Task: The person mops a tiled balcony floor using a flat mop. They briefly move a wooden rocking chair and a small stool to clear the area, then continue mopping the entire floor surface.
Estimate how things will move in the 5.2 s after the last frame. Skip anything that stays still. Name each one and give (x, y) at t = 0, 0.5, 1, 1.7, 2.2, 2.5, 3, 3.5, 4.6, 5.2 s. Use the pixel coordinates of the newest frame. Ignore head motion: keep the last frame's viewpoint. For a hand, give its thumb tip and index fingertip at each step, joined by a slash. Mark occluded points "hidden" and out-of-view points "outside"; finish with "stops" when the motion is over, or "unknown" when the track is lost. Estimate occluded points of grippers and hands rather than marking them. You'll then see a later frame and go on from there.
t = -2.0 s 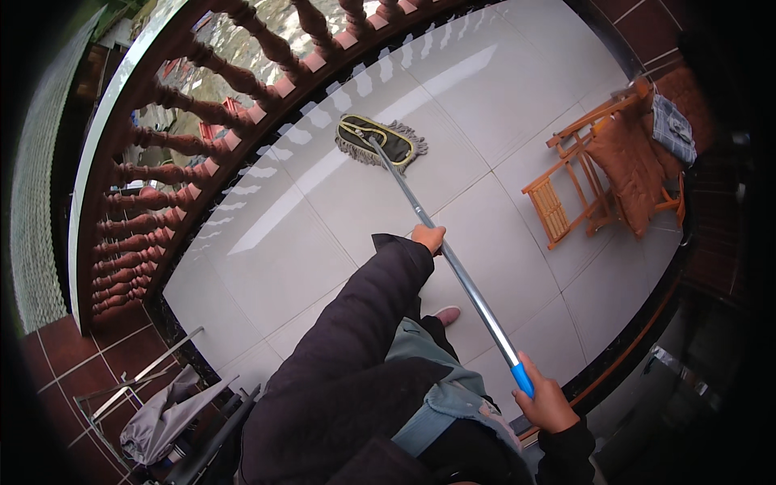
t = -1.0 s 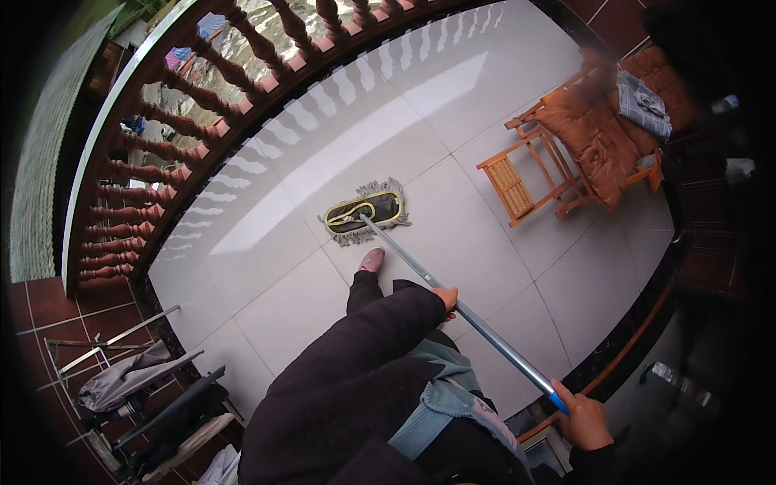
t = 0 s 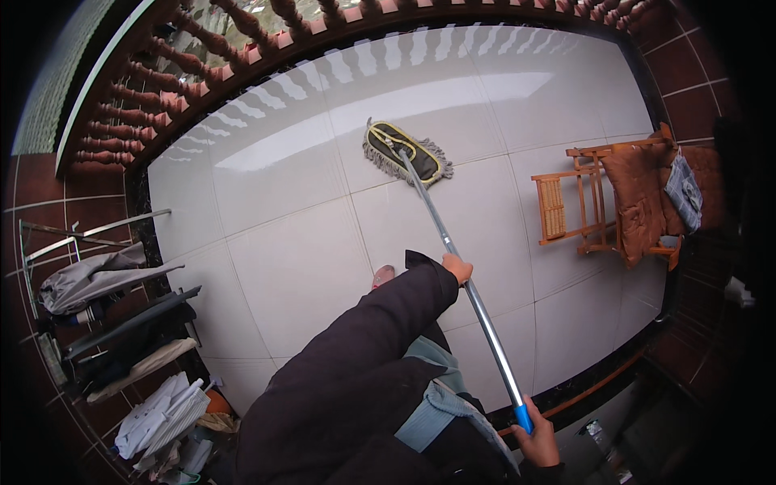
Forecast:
flat mop with metal handle: (405, 153) (306, 138) (299, 204) (466, 279) (428, 227) (374, 216) (239, 200) (205, 251) (387, 287) (255, 211)
left hand: (466, 266)/(458, 269) (390, 214)/(387, 221) (396, 258)/(396, 266) (538, 366)/(534, 372) (506, 348)/(498, 355) (473, 309)/(468, 316) (342, 219)/(345, 224) (292, 245)/(298, 248) (519, 329)/(520, 339) (377, 245)/(376, 248)
right hand: (513, 431)/(526, 399) (460, 373)/(463, 327) (509, 387)/(497, 354) (579, 477)/(598, 455) (539, 464)/(544, 453) (524, 454)/(538, 424) (404, 369)/(397, 324) (366, 345)/(336, 308) (586, 451)/(590, 428) (433, 400)/(439, 358)

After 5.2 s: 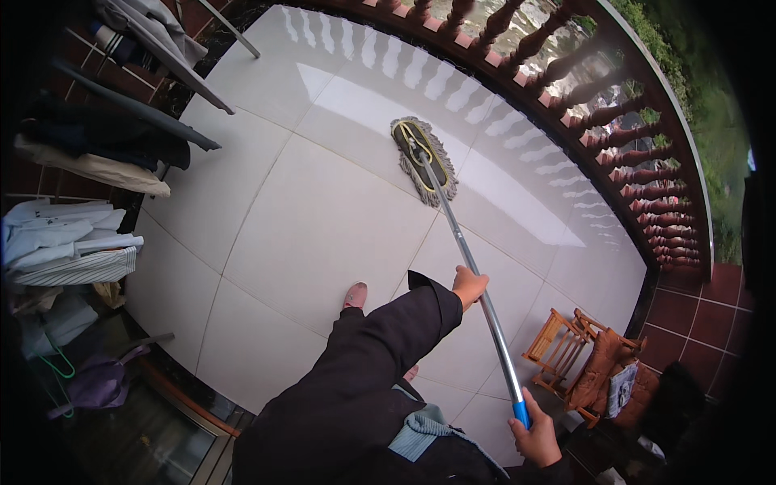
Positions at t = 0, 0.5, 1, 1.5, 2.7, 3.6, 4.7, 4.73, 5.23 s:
flat mop with metal handle: (423, 159) (324, 83) (241, 158) (296, 290) (205, 274) (187, 358) (246, 373) (239, 370) (162, 366)
left hand: (485, 278)/(470, 277) (420, 152)/(407, 157) (354, 202)/(353, 208) (416, 330)/(410, 334) (322, 318)/(315, 317) (293, 358)/(299, 366) (379, 421)/(380, 423) (366, 417)/(365, 417) (239, 376)/(239, 372)
right hand: (510, 426)/(525, 394) (479, 262)/(477, 211) (472, 319)/(442, 273) (517, 439)/(503, 422) (399, 461)/(386, 424) (387, 469)/(349, 440) outside outside outside/(284, 463)

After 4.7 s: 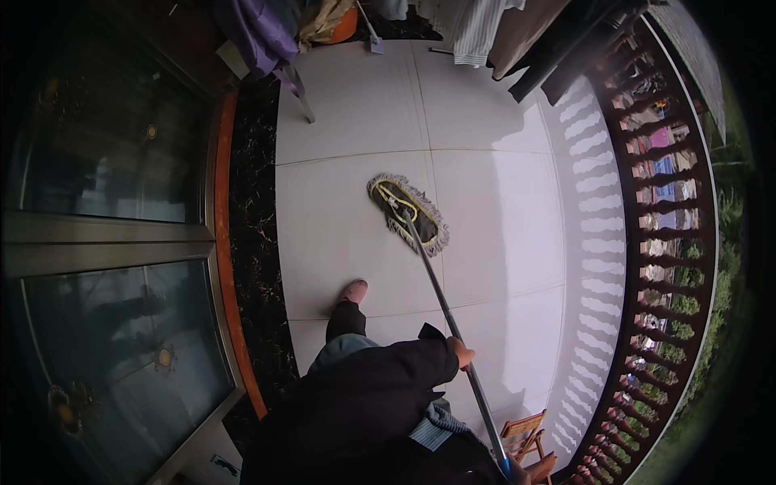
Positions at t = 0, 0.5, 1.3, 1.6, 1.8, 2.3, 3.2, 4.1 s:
flat mop with metal handle: (407, 212) (351, 116) (344, 232) (383, 281) (380, 250) (369, 121) (296, 71) (327, 134)
left hand: (475, 353)/(461, 355) (425, 216)/(409, 213) (432, 348)/(429, 360) (447, 407)/(449, 411) (429, 402)/(429, 405) (413, 264)/(405, 259) (357, 121)/(356, 128) (425, 246)/(424, 256)
right hand: (506, 482)/(514, 463) (451, 368)/(468, 326) outside/(485, 461) outside outside (408, 404)/(431, 368) (379, 171)/(367, 134) (467, 376)/(462, 327)

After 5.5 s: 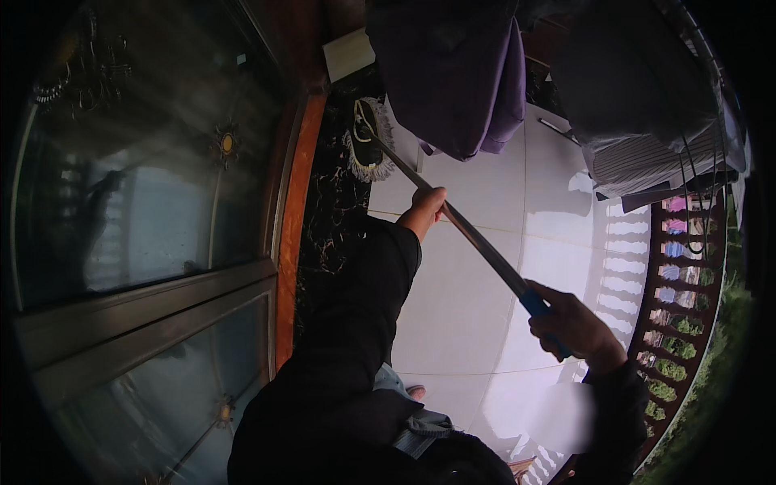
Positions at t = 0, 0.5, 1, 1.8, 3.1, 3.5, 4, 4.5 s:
flat mop with metal handle: (369, 136) (330, 118) (306, 106) (292, 127) (315, 439) (338, 425) (362, 209) (386, 162)
left hand: (447, 195)/(441, 202) (413, 118)/(411, 126) (378, 98)/(374, 106) (382, 124)/(381, 136) (389, 391)/(398, 392) (438, 383)/(450, 385) (449, 278)/(449, 286) (423, 236)/(420, 243)
right hand: (533, 326)/(527, 288) (530, 179)/(511, 144) (500, 109)/(458, 77) (490, 197)/(459, 171) (519, 450)/(490, 450) (609, 423)/(599, 417) (559, 414)/(563, 393) (510, 396)/(514, 364)

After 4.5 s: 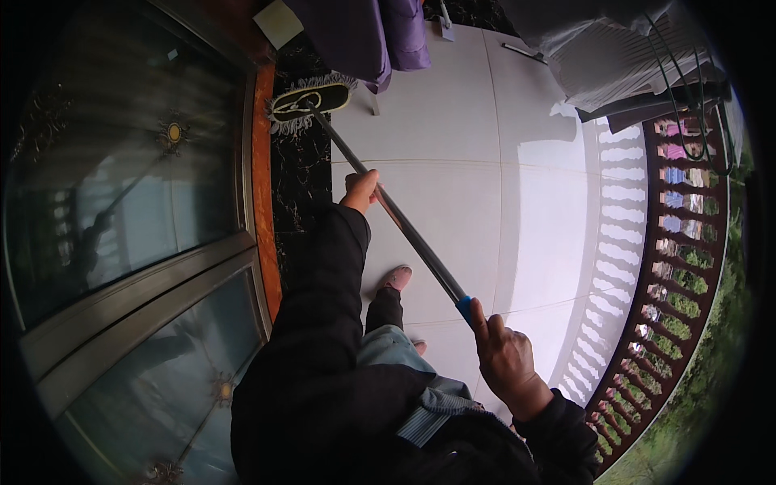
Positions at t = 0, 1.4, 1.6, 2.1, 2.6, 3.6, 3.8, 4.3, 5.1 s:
flat mop with metal handle: (309, 103) (385, 364) (391, 352) (414, 279) (456, 291) (459, 381) (477, 354) (523, 335) (472, 416)
left hand: (378, 174)/(378, 182) (441, 375)/(440, 380) (437, 372)/(437, 374) (426, 313)/(426, 320) (439, 341)/(437, 347) (446, 419)/(445, 420) (449, 382)/(448, 384) (470, 340)/(464, 340) (435, 428)/(431, 430)
right hand: (488, 339)/(484, 299) outside/(515, 472) (517, 477)/(518, 465) (508, 445)/(513, 430) (479, 479)/(488, 464) outside outside/(480, 477) (477, 461)/(490, 450) outside

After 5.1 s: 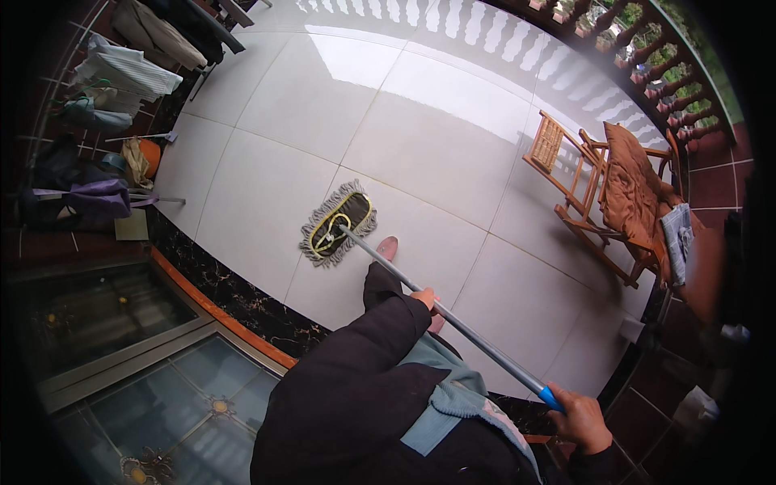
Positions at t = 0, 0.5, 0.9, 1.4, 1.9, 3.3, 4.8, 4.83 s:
flat mop with metal handle: (341, 224) (372, 256) (339, 199) (370, 103) (432, 105) (456, 218) (206, 197) (207, 200)
left hand: (428, 289)/(433, 296) (461, 310)/(463, 315) (424, 248)/(426, 253) (420, 174)/(421, 180) (468, 207)/(466, 214) (495, 338)/(490, 345) (288, 226)/(289, 228) (291, 230)/(293, 232)
right hand: (553, 418)/(553, 387) (611, 400)/(610, 378) (588, 313)/(578, 289) (549, 282)/(546, 243) (551, 358)/(558, 319) outside/(512, 479) (337, 279)/(322, 246) (342, 282)/(326, 249)

